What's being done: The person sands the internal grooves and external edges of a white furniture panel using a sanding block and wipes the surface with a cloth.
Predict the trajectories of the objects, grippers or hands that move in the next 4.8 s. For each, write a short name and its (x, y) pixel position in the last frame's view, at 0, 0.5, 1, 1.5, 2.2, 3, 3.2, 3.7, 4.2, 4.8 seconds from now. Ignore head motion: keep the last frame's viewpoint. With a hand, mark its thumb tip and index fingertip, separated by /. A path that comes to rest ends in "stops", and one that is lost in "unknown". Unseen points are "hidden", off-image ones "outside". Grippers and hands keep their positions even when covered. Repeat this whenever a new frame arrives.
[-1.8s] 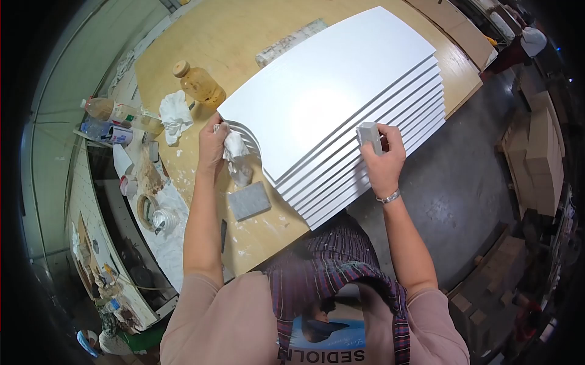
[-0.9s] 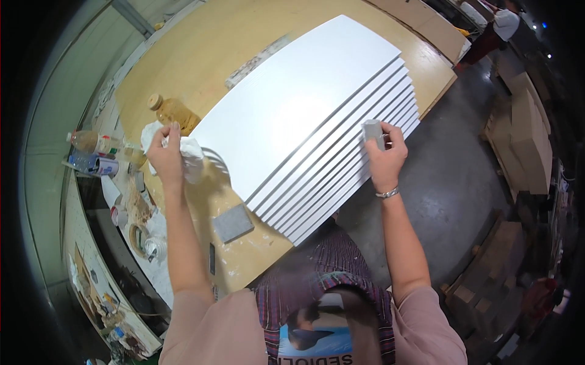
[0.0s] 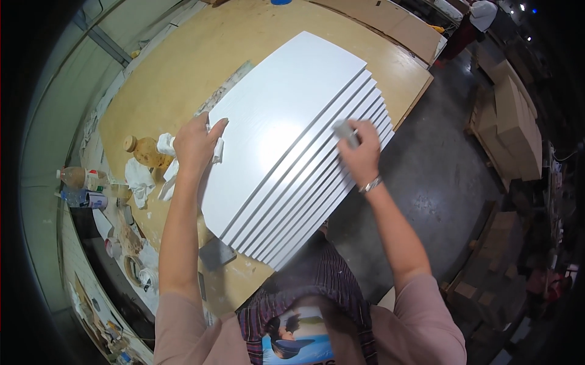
grey sanding block: (346, 133) (308, 189) (366, 121) (302, 200) (277, 238) (383, 114) (385, 107) (366, 123) (364, 125) (398, 111)
right hand: (345, 139)/(347, 124) (303, 194)/(303, 178) (363, 127)/(369, 115) (303, 206)/(305, 194) (280, 240)/(277, 226) (380, 118)/(386, 109) (382, 112)/(388, 103) (369, 128)/(369, 114) (370, 130)/(367, 118) (396, 114)/(400, 104)

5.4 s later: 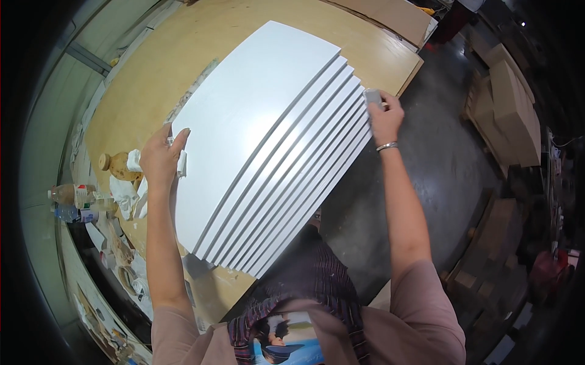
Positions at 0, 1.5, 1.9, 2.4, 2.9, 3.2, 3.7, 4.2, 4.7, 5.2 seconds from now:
grey sanding block: (373, 99) (382, 104) (310, 194) (354, 128) (248, 275) (373, 129) (328, 183) (390, 107) (387, 113) (306, 215)
right hand: (372, 104)/(378, 92) (379, 105)/(386, 97) (312, 200)/(311, 186) (353, 134)/(356, 122) (258, 278)/(251, 270) (369, 135)/(376, 127) (329, 186)/(329, 173) (387, 109)/(392, 100) (383, 116)/(388, 107) (311, 220)/(307, 207)

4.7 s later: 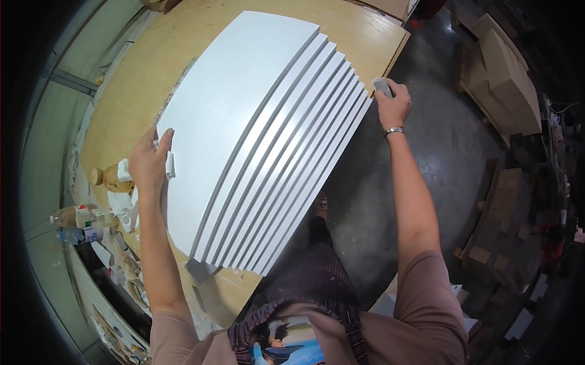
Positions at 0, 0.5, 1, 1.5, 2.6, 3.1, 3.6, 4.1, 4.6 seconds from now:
grey sanding block: (382, 88) (308, 203) (347, 140) (307, 208) (342, 148) (283, 254) (272, 270) (269, 283) (284, 262)
white wiping cloth: (125, 172) (125, 173) (124, 174) (125, 172) (123, 174) (128, 170) (134, 168) (141, 182) (141, 179)
left hand: (171, 130)/(160, 130) (170, 133)/(159, 131) (168, 131)/(157, 141) (169, 128)/(158, 138) (168, 129)/(157, 139) (175, 121)/(161, 126) (178, 119)/(169, 128) (178, 118)/(170, 122) (178, 115)/(167, 119)
right hand: (378, 91)/(383, 81) (314, 207)/(307, 194) (347, 144)/(346, 131) (311, 213)/(306, 200) (342, 155)/(342, 141) (287, 258)/(282, 247) (281, 272)/(272, 263) (278, 286)/(264, 277) (291, 268)/(283, 256)

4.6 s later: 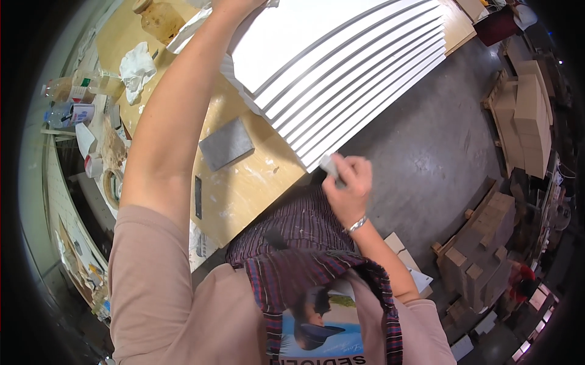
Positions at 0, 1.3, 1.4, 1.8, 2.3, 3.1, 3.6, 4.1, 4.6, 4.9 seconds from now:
grey sanding block: (330, 167) (340, 162) (347, 153) (388, 120) (419, 91) (427, 86) (435, 76) (455, 68) (466, 49) (469, 28)
white wiping cloth: (190, 27) (195, 11) (195, 10) (201, 1) (255, 10) (272, 13) (273, 11) (270, 14) (446, 3) (315, 91)
left hand: outside outside outside outside outside (279, 8)/outside (279, 7)/outside (275, 11)/(257, 1) (408, 12)/outside (341, 111)/(347, 94)
right hand: (334, 178)/(335, 157) (350, 170)/(350, 150) (351, 164)/(348, 145) (390, 130)/(391, 112) (422, 100)/(422, 82) (429, 94)/(426, 78) (436, 82)/(436, 66) (454, 71)/(456, 61) (468, 49)/(470, 44) (474, 29)/(467, 23)

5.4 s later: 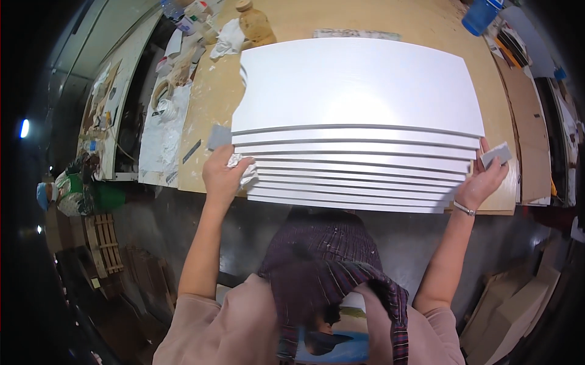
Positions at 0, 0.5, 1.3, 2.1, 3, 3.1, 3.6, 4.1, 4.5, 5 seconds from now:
grey sanding block: (495, 155) (510, 151) (470, 95) (306, 159) (348, 135) (309, 124) (188, 114) hidden hidden hidden
white wiping cloth: (243, 170) (262, 137) (304, 165) (266, 64) (211, 64) (211, 64) (211, 64) (217, 105) (311, 122) (434, 151)
left hand: (248, 161)/(241, 146) (275, 127)/(265, 112) (314, 170)/(315, 157) (288, 52)/(283, 54) (302, 116)/(304, 59) (289, 148)/(295, 97) (194, 119)/(185, 111) (236, 120)/(240, 87) (282, 126)/(305, 101) (397, 147)/(417, 134)
right hand: (498, 157)/(498, 147) (511, 153)/(515, 144) (474, 94)/(466, 85) (310, 171)/(314, 151) (350, 147)/(371, 126) (315, 140)/(333, 117) (289, 87)/(292, 51) (220, 114)/(236, 102) (469, 105)/(486, 109) (444, 103)/(453, 105)

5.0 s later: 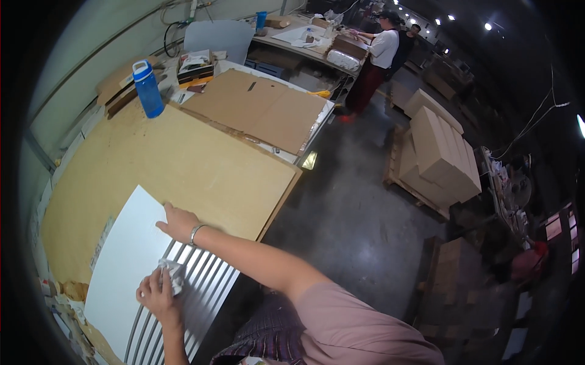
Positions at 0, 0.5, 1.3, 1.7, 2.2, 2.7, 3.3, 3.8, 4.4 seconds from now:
white wiping cloth: (171, 276) (172, 254) (153, 308) (171, 275) (161, 287) (164, 288) (139, 316) (122, 347) (122, 347)
left hand: (171, 287)/(165, 271) (178, 266)/(176, 252) (157, 310)/(150, 304) (173, 281)/(166, 269) (160, 293)/(155, 282) (171, 297)/(164, 279) (144, 317)/(136, 306) (122, 352)/(118, 350) (122, 353)/(117, 350)
right hand: (160, 224)/(170, 210) (157, 222)/(168, 213) (154, 224)/(166, 214) (159, 219)/(171, 210) (156, 224)/(167, 212) (189, 227)/(182, 223) (199, 231)/(192, 218) (203, 227)/(199, 219) (185, 219)/(194, 216)

